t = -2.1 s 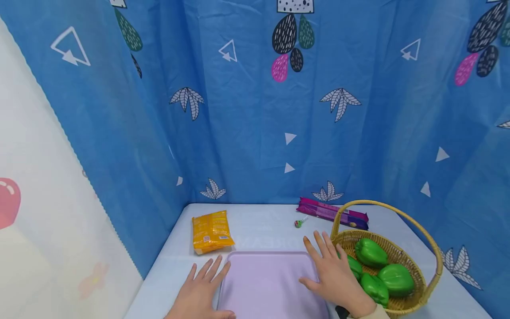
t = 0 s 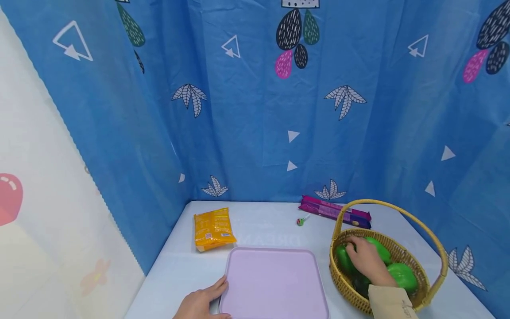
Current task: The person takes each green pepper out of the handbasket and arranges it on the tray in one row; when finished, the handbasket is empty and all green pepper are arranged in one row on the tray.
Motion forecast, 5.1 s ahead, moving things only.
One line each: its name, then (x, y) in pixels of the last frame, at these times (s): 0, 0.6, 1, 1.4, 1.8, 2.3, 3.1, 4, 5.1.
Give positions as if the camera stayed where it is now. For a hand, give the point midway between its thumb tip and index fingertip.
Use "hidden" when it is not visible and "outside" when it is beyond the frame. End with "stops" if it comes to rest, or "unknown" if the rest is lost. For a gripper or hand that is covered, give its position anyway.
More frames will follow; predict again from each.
green bell pepper: (345, 261) (345, 261) (345, 259) (344, 256) (344, 257) (349, 247) (242, 259) (240, 255) (240, 255)
right hand: (348, 244) (348, 247) (349, 249) (345, 249) (343, 252) (347, 241) (236, 261) (234, 253) (358, 234)

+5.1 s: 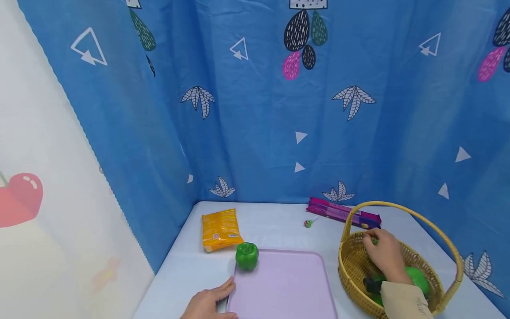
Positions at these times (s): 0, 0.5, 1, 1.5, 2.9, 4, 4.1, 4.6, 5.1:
green bell pepper: (380, 251) (379, 251) (373, 255) (355, 254) (360, 251) (362, 243) (363, 240) (342, 242) (272, 250)
right hand: (368, 236) (373, 245) (374, 248) (359, 246) (358, 246) (363, 239) (365, 236) (340, 238) (271, 249)

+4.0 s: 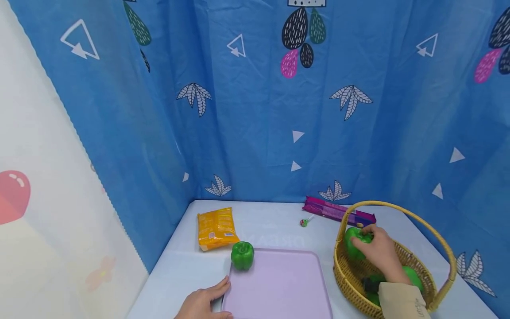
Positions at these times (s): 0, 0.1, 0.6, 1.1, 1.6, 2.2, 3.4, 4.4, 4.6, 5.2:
green bell pepper: (357, 243) (359, 239) (338, 242) (269, 249) (266, 253) stops
green bell pepper: (374, 289) (374, 289) (374, 289) (374, 289) (374, 289) (374, 289) (374, 289) (368, 287) (364, 275) (362, 267)
right hand: (359, 238) (360, 235) (336, 238) (267, 248) (261, 252) (259, 255) (359, 255) (351, 274) (353, 264) (357, 260)

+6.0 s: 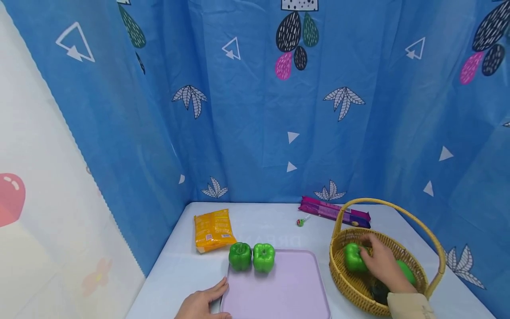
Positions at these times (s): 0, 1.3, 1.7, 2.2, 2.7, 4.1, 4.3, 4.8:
green bell pepper: (356, 258) (356, 255) (360, 249) (315, 246) (286, 254) stops
green bell pepper: (403, 274) (403, 274) (403, 274) (403, 274) (403, 274) (403, 274) (403, 274) (393, 282)
right hand: (361, 247) (354, 257) (357, 251) (312, 249) (282, 258) (358, 233) (370, 242) (381, 262)

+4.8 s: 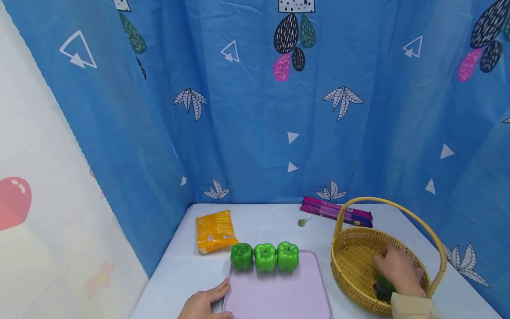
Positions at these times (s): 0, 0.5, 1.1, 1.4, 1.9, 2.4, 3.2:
green bell pepper: (390, 279) (381, 272) (371, 262) (370, 259) (371, 252) (368, 253) hidden
right hand: (383, 261) (370, 259) (379, 250) (377, 255) (374, 251) (372, 251) unknown

